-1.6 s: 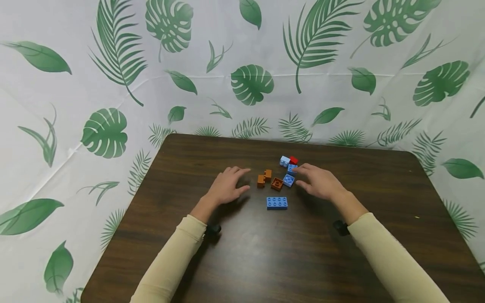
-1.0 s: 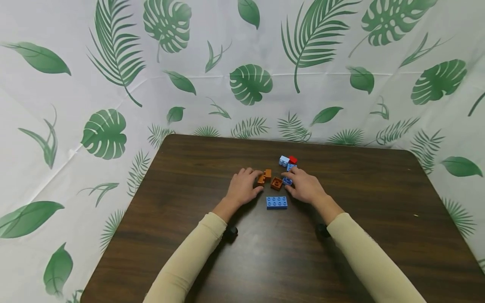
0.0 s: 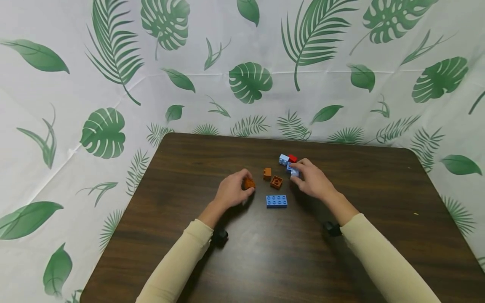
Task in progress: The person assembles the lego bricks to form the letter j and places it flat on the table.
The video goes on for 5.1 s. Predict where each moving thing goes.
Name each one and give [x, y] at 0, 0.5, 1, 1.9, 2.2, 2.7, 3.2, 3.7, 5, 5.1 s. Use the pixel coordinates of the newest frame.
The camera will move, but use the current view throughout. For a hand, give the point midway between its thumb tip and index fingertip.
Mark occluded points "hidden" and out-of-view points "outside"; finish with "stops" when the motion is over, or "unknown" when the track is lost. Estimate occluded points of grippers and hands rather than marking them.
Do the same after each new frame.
orange square lego brick: [249, 183] [250, 188] [250, 191] [253, 190] [261, 194] [268, 198] stops
light blue square lego brick: [295, 173] [294, 189] [289, 197] stops
left hand: [255, 183] [256, 188] [255, 191] [259, 191] [267, 192] [273, 197] stops
right hand: [292, 173] [293, 191] [288, 197] [287, 200] [287, 200] [287, 200] [287, 200] [287, 200] [287, 194] [290, 187]

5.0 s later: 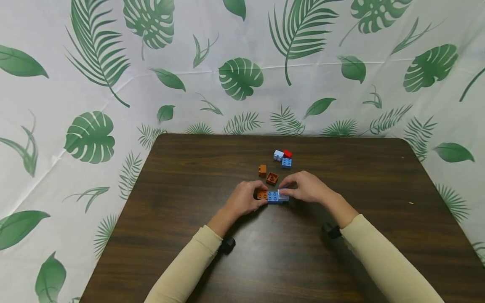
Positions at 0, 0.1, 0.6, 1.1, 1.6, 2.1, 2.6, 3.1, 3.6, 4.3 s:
blue square lego brick: [286, 162] [286, 162] [285, 164] [289, 167] [293, 172] [294, 172] [288, 184] [284, 191] stops
right hand: [282, 190] [284, 183] [289, 168] [290, 170] [295, 173] [295, 172] [288, 185] [284, 192] stops

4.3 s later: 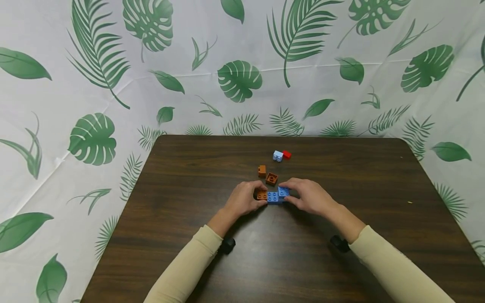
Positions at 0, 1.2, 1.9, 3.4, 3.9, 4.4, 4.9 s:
orange square lego brick: [271, 178] [271, 178] [271, 178] [277, 179] [286, 178] [291, 177] [288, 174]
right hand: [284, 192] [285, 195] [285, 194] [281, 182] [287, 179] [289, 178] [289, 175]

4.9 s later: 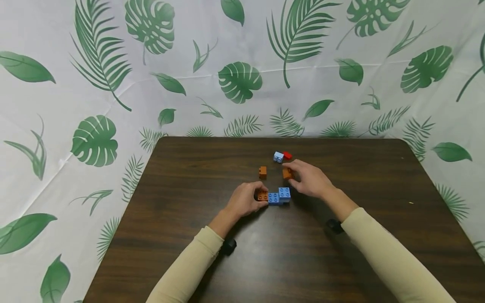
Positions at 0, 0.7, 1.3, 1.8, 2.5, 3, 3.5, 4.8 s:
orange square lego brick: [287, 173] [288, 180] [286, 188] stops
right hand: [288, 174] [288, 181] [286, 189] stops

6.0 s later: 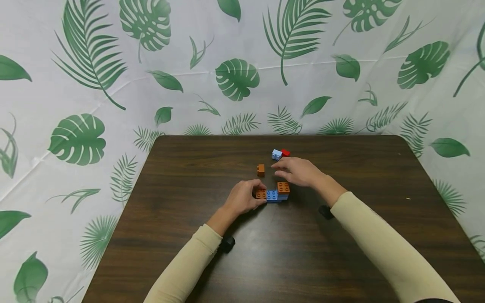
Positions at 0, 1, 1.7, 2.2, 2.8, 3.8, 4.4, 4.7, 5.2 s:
orange square lego brick: [261, 170] [269, 170] [285, 164] [299, 160] [285, 176] [283, 182] stops
right hand: [275, 172] [271, 173] [285, 165] [301, 163] [288, 180] [287, 187] stops

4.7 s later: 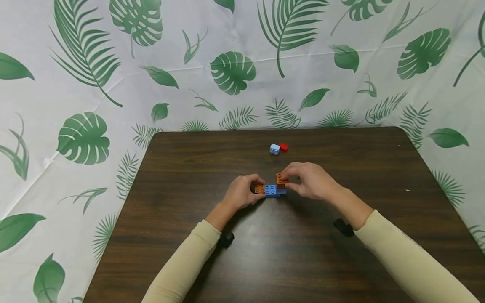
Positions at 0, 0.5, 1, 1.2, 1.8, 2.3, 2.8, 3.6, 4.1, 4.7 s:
light blue square lego brick: [274, 149] [274, 149] [274, 149] [274, 149] [274, 149] [274, 149] [274, 150] [282, 159] [281, 161] [288, 159]
right hand: [285, 183] [285, 183] [285, 183] [285, 183] [285, 174] [282, 153] [278, 156] [284, 157] [282, 162] [289, 159]

